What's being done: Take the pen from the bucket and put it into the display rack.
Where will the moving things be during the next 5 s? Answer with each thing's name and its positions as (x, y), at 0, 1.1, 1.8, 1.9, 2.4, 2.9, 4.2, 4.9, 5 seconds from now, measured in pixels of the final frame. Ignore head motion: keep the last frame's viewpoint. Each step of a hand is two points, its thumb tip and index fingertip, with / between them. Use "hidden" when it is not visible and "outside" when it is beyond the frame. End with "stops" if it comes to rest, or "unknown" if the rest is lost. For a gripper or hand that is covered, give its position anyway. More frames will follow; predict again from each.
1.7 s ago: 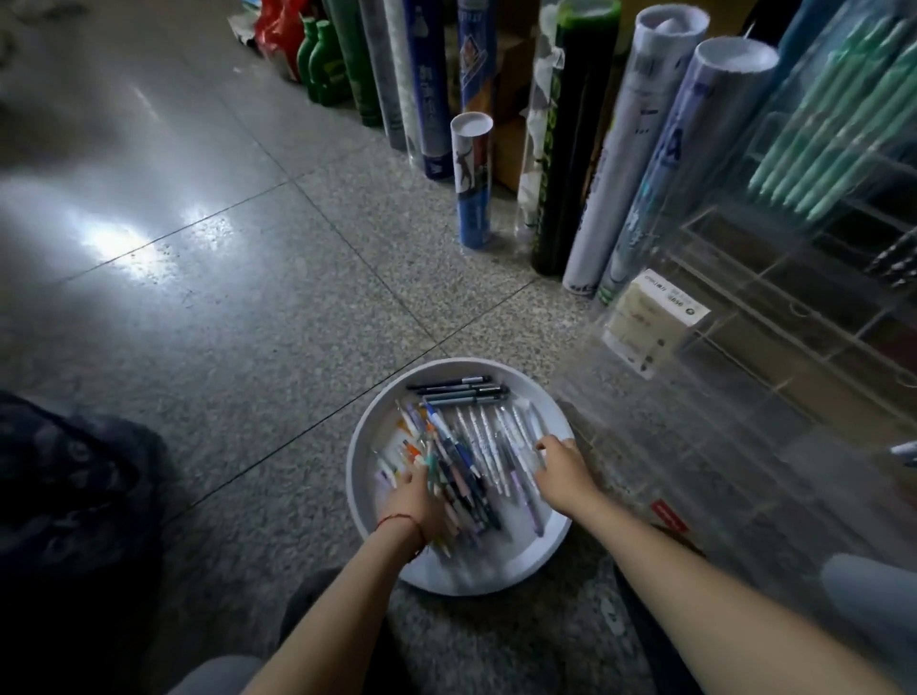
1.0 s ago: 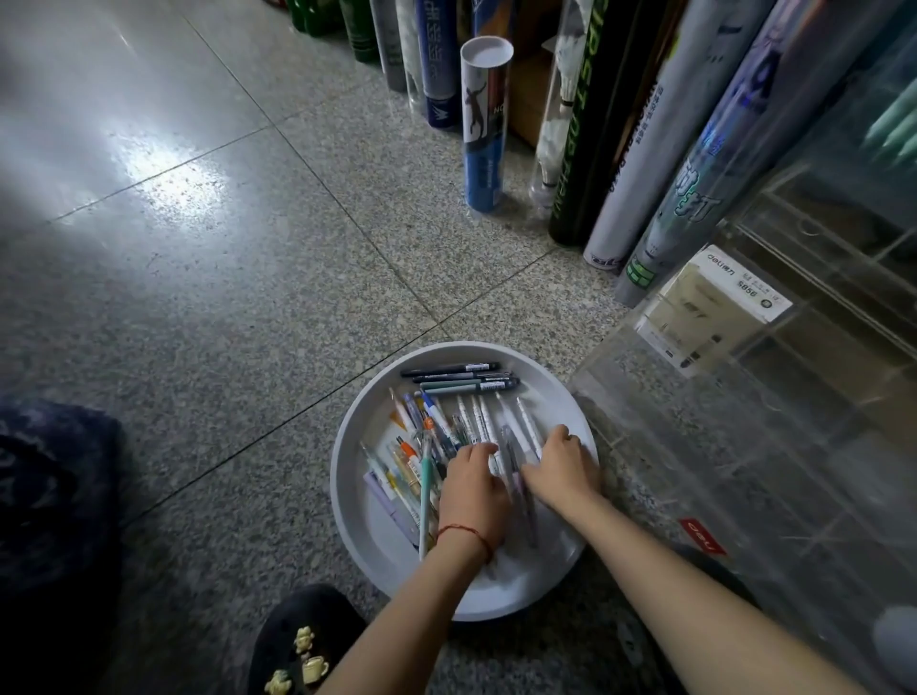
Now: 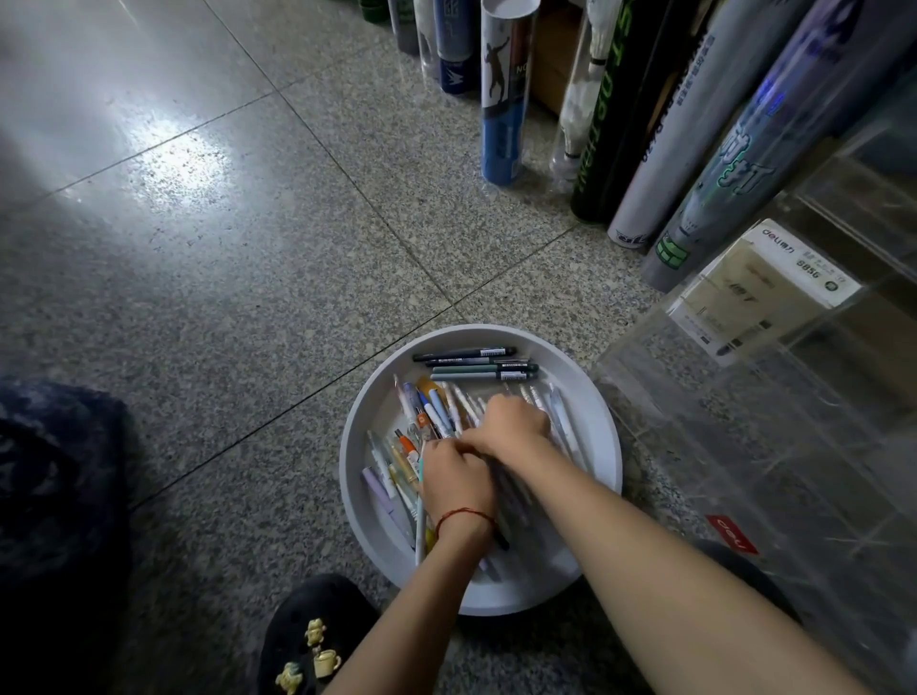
white patterned pen: (490, 427) (808, 460) outside outside outside outside outside stops
white patterned pen: (471, 413) outside outside outside outside outside outside outside outside
white patterned pen: (454, 414) outside hidden hidden outside outside hidden hidden hidden
left hand: (458, 454)/(475, 450) outside outside outside outside outside unknown
right hand: (465, 430)/(501, 405) outside outside outside outside outside unknown

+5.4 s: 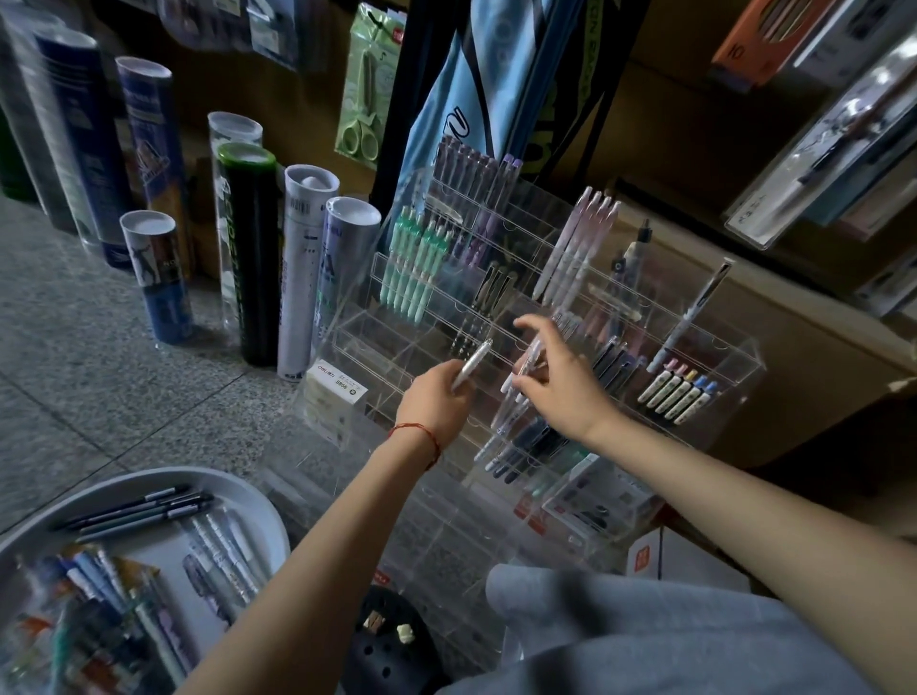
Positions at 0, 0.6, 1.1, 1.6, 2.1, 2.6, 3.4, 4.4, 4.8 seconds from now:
white patterned pen: (521, 365) (497, 429) (489, 432) stops
white patterned pen: (467, 370) (471, 367) (497, 361) (485, 375) (538, 334) (501, 384) (497, 432) (490, 439) (490, 439)
white patterned pen: (232, 550) (232, 550) (232, 550) (232, 550) (232, 550) (232, 550) (232, 550) (232, 550) (214, 562)
left hand: (465, 377)/(475, 380) (469, 362)/(473, 388) (490, 372)/(512, 389) (463, 366)/(462, 357) (473, 365)/(493, 333) (451, 397)/(481, 369) (271, 471)/(298, 440) (165, 572)/(177, 550) (171, 581)/(179, 562)
right hand: (515, 374)/(509, 325) (513, 412)/(494, 397) (504, 350)/(496, 353) (516, 343)/(506, 338) (518, 325)/(521, 300) (493, 371)/(493, 344) (476, 410)/(484, 407) (228, 561)/(240, 536) (195, 582)/(229, 569)

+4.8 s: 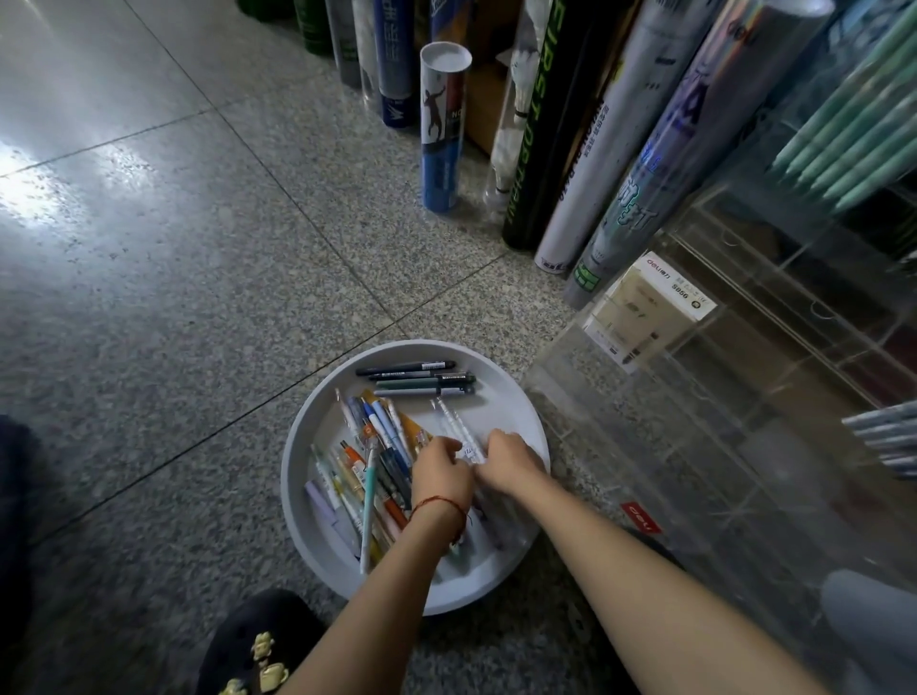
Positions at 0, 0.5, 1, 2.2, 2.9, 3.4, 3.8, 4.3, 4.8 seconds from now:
white patterned pen: (474, 444) (493, 443) (484, 449) outside outside outside outside stops
white patterned pen: (458, 433) (458, 433) (469, 452) outside outside outside outside outside outside
left hand: (452, 457)/(455, 439) (442, 456)/(445, 442) (443, 456)/(446, 442) outside outside outside outside outside outside
right hand: (463, 460)/(488, 455) (480, 434)/(495, 446) (464, 451)/(467, 446) outside outside outside outside outside outside

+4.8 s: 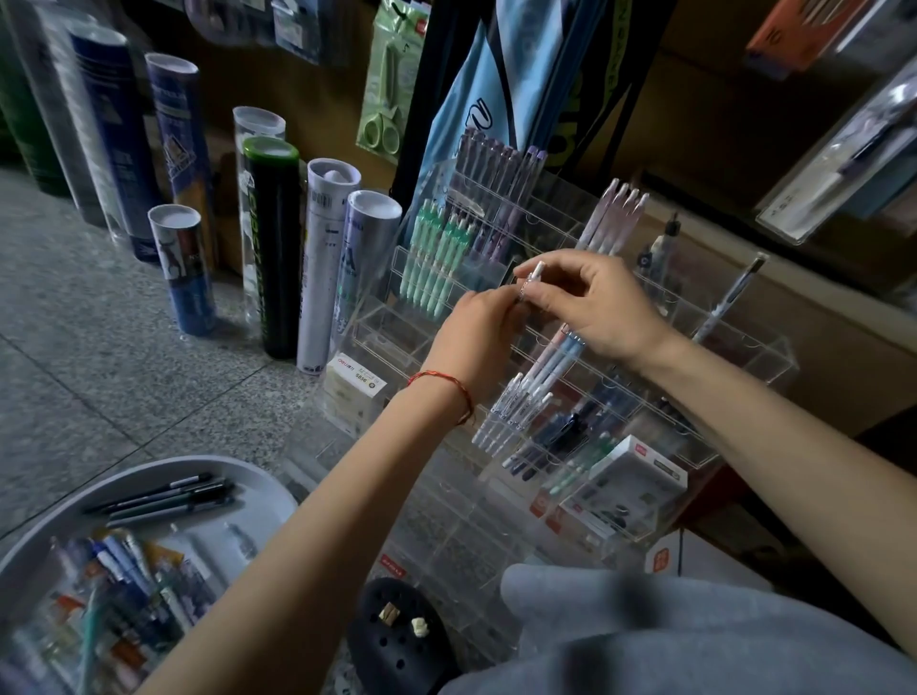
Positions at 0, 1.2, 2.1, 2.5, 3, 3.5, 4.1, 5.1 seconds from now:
blue-grey pen with black cap: (166, 510) (166, 510) (166, 510) (195, 494) (232, 412) (448, 327) (505, 329) (469, 391)
dark green pen: (168, 500) (168, 500) (168, 500) (189, 488) (235, 404) (427, 305) (467, 316) (475, 319)
left hand: (521, 297)/(529, 311) (336, 442)/(350, 404) (94, 542)/(111, 515) (93, 534)/(101, 503) (245, 434)/(231, 455) (429, 336)/(420, 363) (458, 331)/(454, 351) (456, 333)/(457, 333)
right hand: (525, 286)/(514, 271) (431, 363)/(422, 346) (171, 519)/(190, 476) (182, 505)/(204, 497) (251, 388)/(243, 383) (455, 295)/(457, 290) (520, 300)/(515, 292) (475, 307)/(465, 286)

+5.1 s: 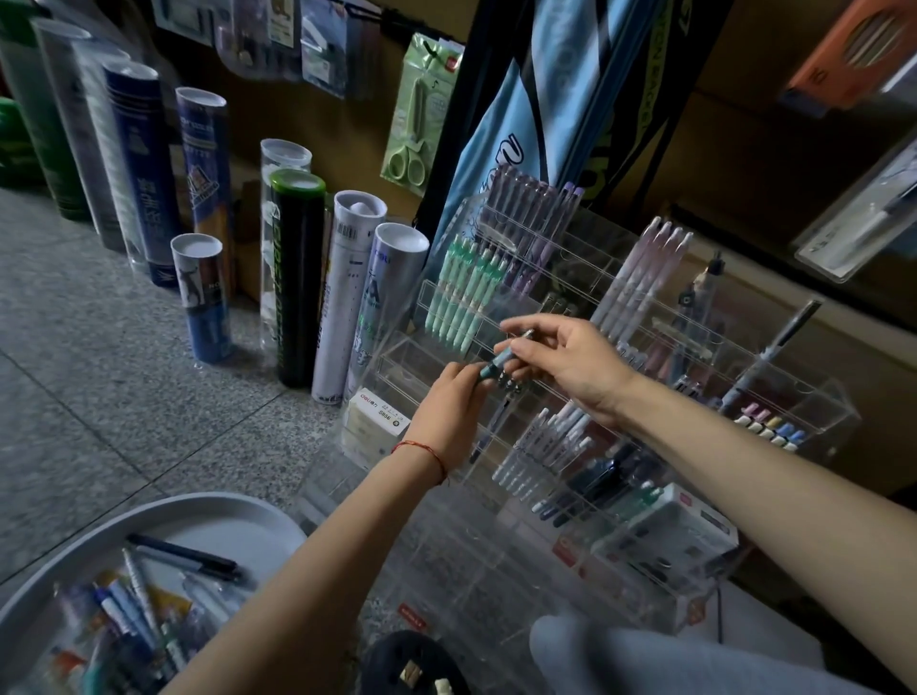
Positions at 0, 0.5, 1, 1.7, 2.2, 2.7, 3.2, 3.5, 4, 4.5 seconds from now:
dark green pen: (504, 357) (500, 331) (581, 256) (539, 319) (527, 339) stops
dark blue pen: (185, 562) (185, 562) (185, 562) (185, 562) (185, 562) (182, 555) (253, 483) (420, 352) (526, 315) (485, 407)
black pen with white label: (182, 552) (182, 552) (182, 552) (182, 552) (182, 552) (179, 545) (246, 487) (413, 359) (447, 351) (447, 395)
left hand: (488, 374)/(487, 372) (471, 348)/(470, 324) (480, 332)/(496, 283) (495, 334)/(522, 275) (119, 564)/(136, 552) (108, 566)/(117, 574) (250, 504)/(248, 503) (438, 370)/(433, 369) (457, 354)/(456, 355) (456, 396)/(472, 368)
right hand: (511, 349)/(500, 326) (510, 314)/(502, 311) (603, 225)/(606, 212) (534, 290)/(533, 291) (265, 571)/(271, 560) (215, 560)/(236, 535) (241, 489)/(246, 489) (431, 324)/(431, 337) (552, 301)/(551, 274) (500, 367)/(492, 358)

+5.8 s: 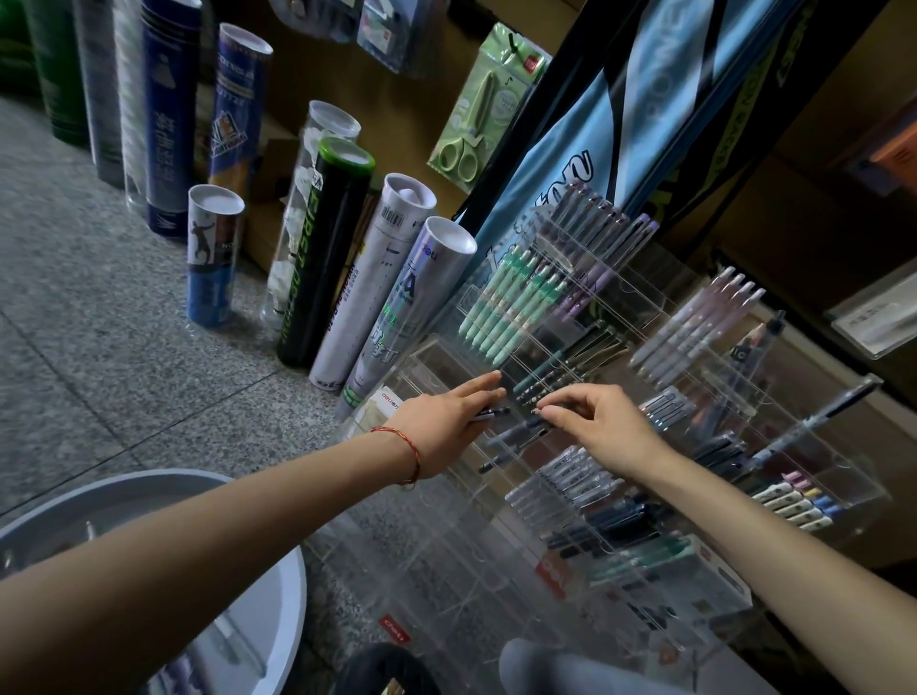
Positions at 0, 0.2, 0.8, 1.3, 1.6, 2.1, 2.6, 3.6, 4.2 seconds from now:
dark blue pen: (519, 433) (514, 438) (510, 443) (501, 450) stops
black pen with white label: (484, 414) (480, 415) (486, 417) (491, 386) (520, 365) (571, 348) (525, 415) (482, 452) (482, 452)
pale translucent pen: (178, 611) (178, 611) (178, 611) (178, 611) (178, 611) (178, 611) (178, 611) (178, 611) (178, 531)
pale translucent pen: (241, 643) (241, 643) (241, 643) (241, 643) (241, 643) (241, 643) (241, 643) (206, 601) (206, 579)
left hand: (488, 416)/(506, 385) (485, 418)/(505, 386) (489, 418)/(508, 384) (501, 398)/(493, 382) (527, 362)/(531, 393) (554, 361)/(558, 345) (475, 395)/(517, 366) outside/(17, 581) (184, 512)/(209, 526)
right hand: (541, 408)/(531, 401) (526, 395)/(517, 387) (525, 412)/(516, 408) (532, 385)/(519, 352) (527, 375)/(514, 372) (595, 328)/(591, 318) (536, 397)/(531, 388) (204, 610)/(223, 575) (182, 576)/(180, 588)

